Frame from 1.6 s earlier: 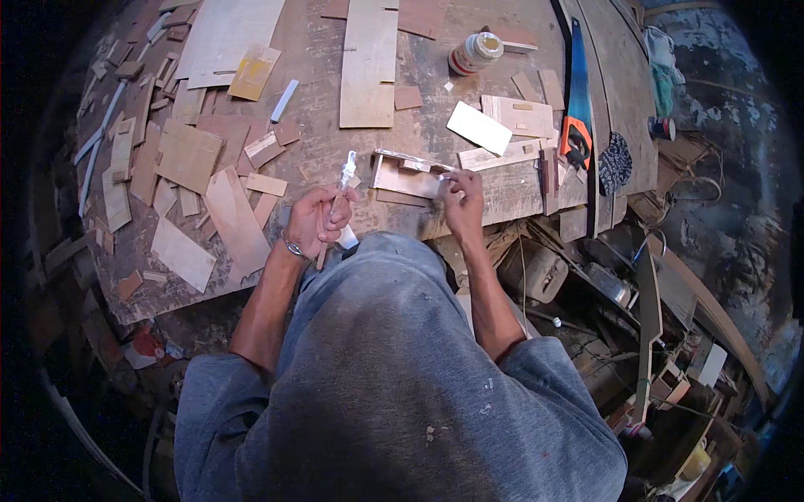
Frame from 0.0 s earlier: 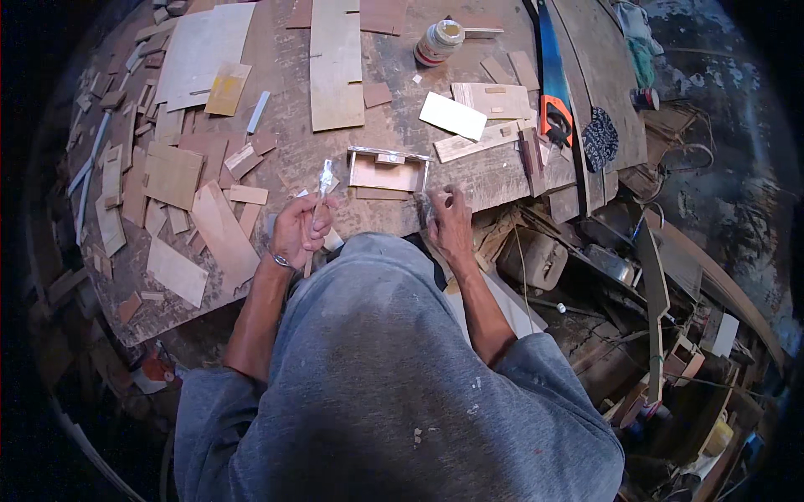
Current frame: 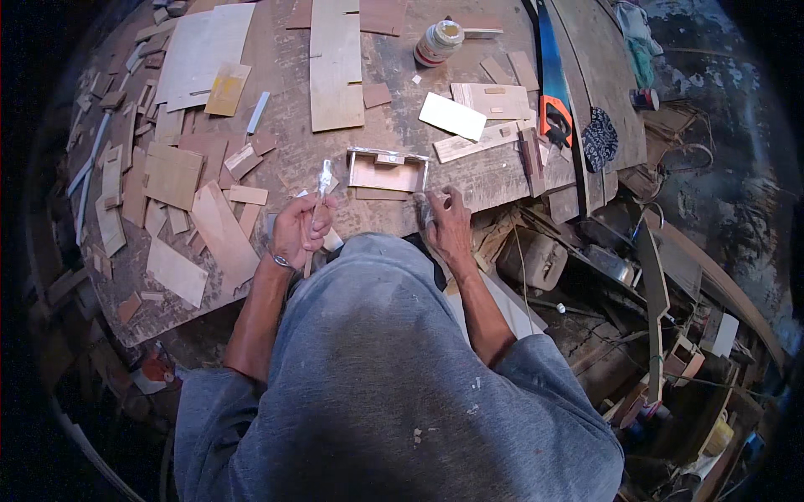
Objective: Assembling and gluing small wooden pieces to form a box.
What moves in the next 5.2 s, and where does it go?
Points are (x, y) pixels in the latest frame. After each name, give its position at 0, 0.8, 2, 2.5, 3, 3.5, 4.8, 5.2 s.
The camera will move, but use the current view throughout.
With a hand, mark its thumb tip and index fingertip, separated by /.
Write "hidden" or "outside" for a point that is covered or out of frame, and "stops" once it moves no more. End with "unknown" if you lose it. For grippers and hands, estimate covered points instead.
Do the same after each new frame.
wooden glue applicator stick: (319, 211) (311, 215) (299, 215) (331, 169) (435, 35) hidden (451, 19) (451, 19)
left hand: (310, 196)/(334, 204) (306, 199)/(327, 205) (298, 200)/(320, 204) (334, 159)/(346, 163) (422, 54)/(419, 52) (434, 46)/(429, 45) (264, 282)/(267, 271) (263, 289)/(265, 277)
right hand: (436, 223)/(430, 192) (443, 194)/(440, 159) (390, 208)/(383, 178) (423, 165)/(425, 127) (449, 54)/(448, 39) (465, 63)/(475, 47) (501, 211)/(478, 208) (516, 214)/(491, 198)

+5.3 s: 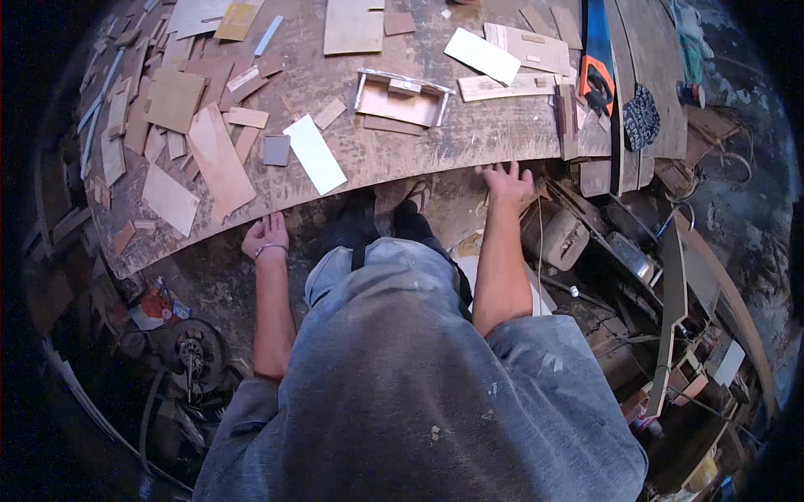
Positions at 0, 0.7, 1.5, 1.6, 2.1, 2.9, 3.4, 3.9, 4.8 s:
wide white rectangular panel: (482, 56) (482, 56) (482, 56) (481, 52) (468, 45) (400, 104) stops
left hand: (256, 222)/(261, 211) (285, 213)/(263, 200) (258, 162)/(249, 148) (261, 153)/(254, 135) (313, 120)/(309, 112) (356, 100)/(354, 89) stops
right hand: (534, 172)/(509, 152) (491, 180)/(508, 146) (516, 89)/(528, 68) (495, 80)/(507, 54) (471, 86)/(480, 42) (443, 123)/(447, 119) stops

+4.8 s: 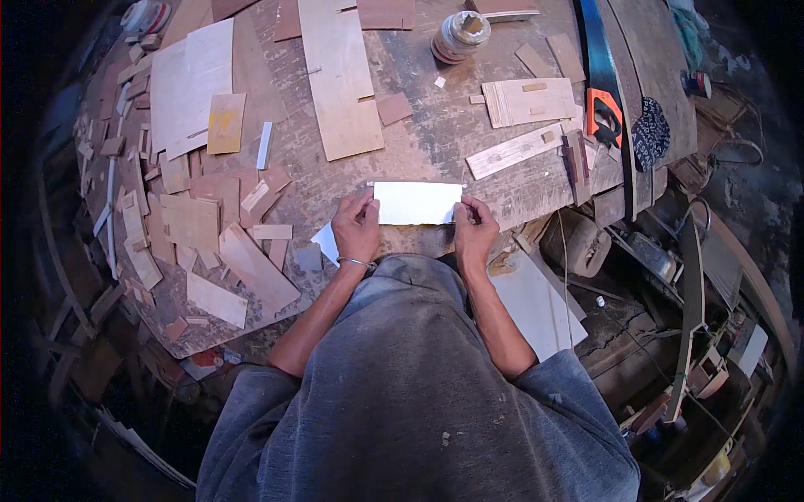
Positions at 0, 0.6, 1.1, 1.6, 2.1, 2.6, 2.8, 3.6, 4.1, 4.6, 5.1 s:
left hand: (373, 205)/(371, 191) (379, 192)/(379, 173) (383, 193)/(386, 179) (380, 193)/(384, 179) (380, 193)/(383, 179) (380, 193)/(382, 181) (380, 193)/(382, 180) (344, 199)/(341, 176) (380, 206)/(358, 176) (391, 223)/(365, 179) (395, 214)/(379, 171)
right hand: (460, 206)/(463, 199) (460, 196)/(465, 176) (451, 195)/(447, 178) (462, 195)/(458, 180) (461, 192)/(457, 183) (461, 191)/(458, 182) (460, 191)/(457, 182) (487, 205)/(496, 165) (459, 205)/(458, 170) (428, 225)/(409, 205) (431, 228)/(411, 208)

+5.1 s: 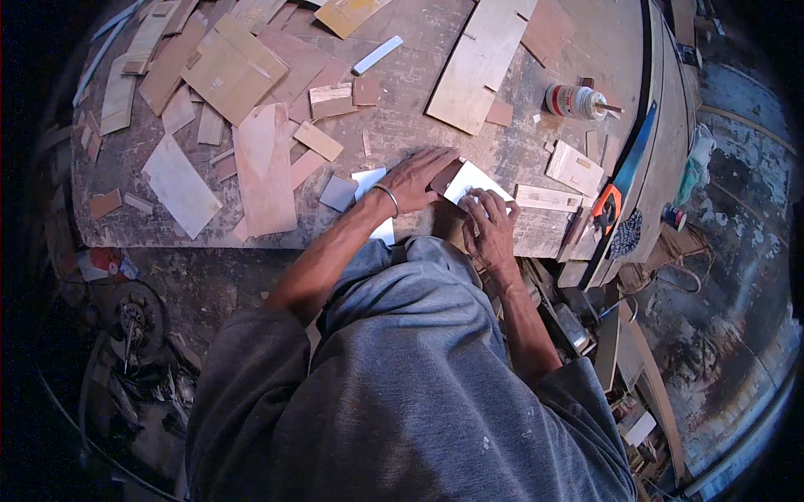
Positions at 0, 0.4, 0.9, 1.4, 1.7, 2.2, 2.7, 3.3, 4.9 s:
left hand: (440, 196)/(455, 152) (437, 193)/(454, 153) (439, 202)/(456, 159) (439, 195)/(459, 166) (439, 194)/(457, 166) (441, 196)/(458, 165) (427, 204)/(441, 156) (459, 216)/(491, 195) (436, 176)/(431, 144)
right hand: (470, 226)/(468, 200) (470, 225)/(467, 199) (465, 216)/(473, 184) (466, 214)/(475, 175) unknown

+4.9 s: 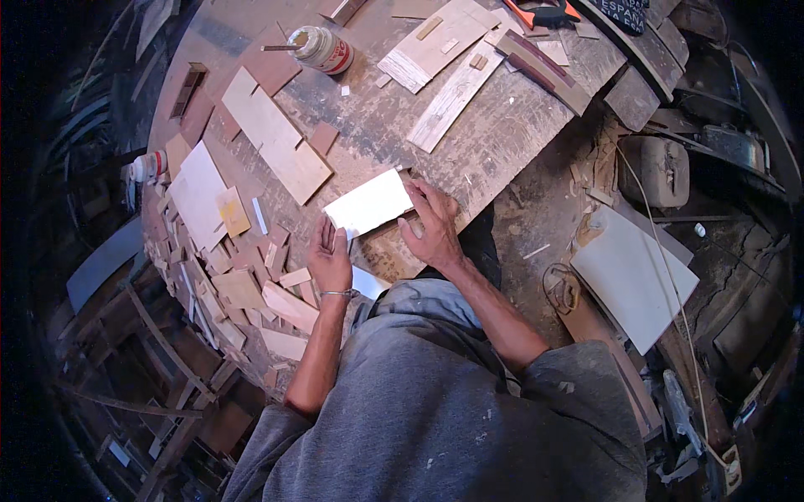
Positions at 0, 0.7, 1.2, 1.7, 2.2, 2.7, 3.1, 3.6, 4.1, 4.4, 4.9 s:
left hand: (341, 231)/(323, 216) (385, 226)/(381, 186) (383, 223)/(392, 189) (382, 223)/(393, 190) (382, 222)/(399, 190) (368, 216)/(359, 193) (331, 227)/(324, 217) (345, 227)/(334, 213) (345, 228)/(332, 212) (363, 235)/(329, 196) (357, 236)/(342, 191)
right hand: (406, 224)/(411, 184) (414, 218)/(416, 187) (415, 213)/(413, 190) (416, 211)/(413, 190) (416, 214)/(417, 186) (425, 192)/(427, 175) (409, 195)/(412, 176) (410, 196)/(413, 175) (408, 194)/(415, 175) (411, 219)/(397, 157) (427, 210)/(383, 165)

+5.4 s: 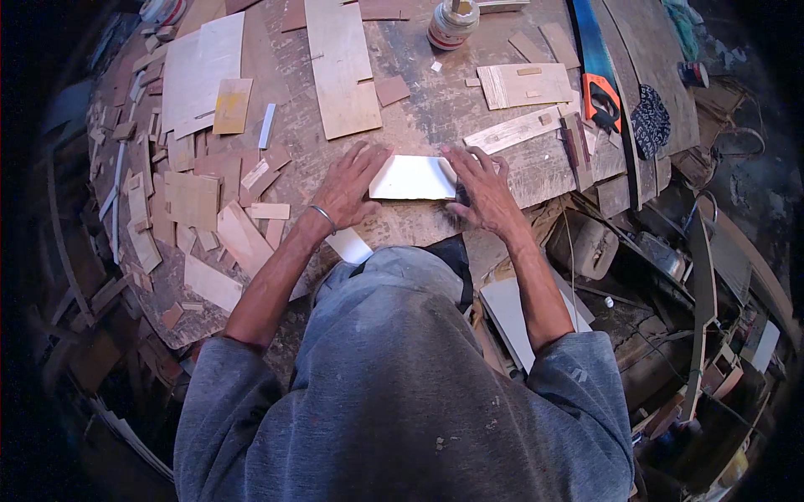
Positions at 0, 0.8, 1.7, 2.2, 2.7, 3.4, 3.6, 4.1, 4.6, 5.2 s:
left hand: (375, 203)/(389, 151) (404, 209)/(397, 179) (344, 213)/(346, 218) (455, 251)/(455, 246) (427, 250)/(421, 239) (369, 208)/(352, 166) (370, 218)/(356, 174) (337, 263)/(338, 254) (297, 276)/(306, 259) (300, 302)/(318, 280)
right hand: (455, 204)/(449, 153) (440, 205)/(431, 179) (519, 197)/(524, 209) (490, 245)/(489, 243) (507, 273)/(509, 245) (512, 239)/(514, 219) (518, 238)/(520, 221) (529, 249)/(531, 236) (563, 244)/(563, 233) (559, 183)/(553, 183)

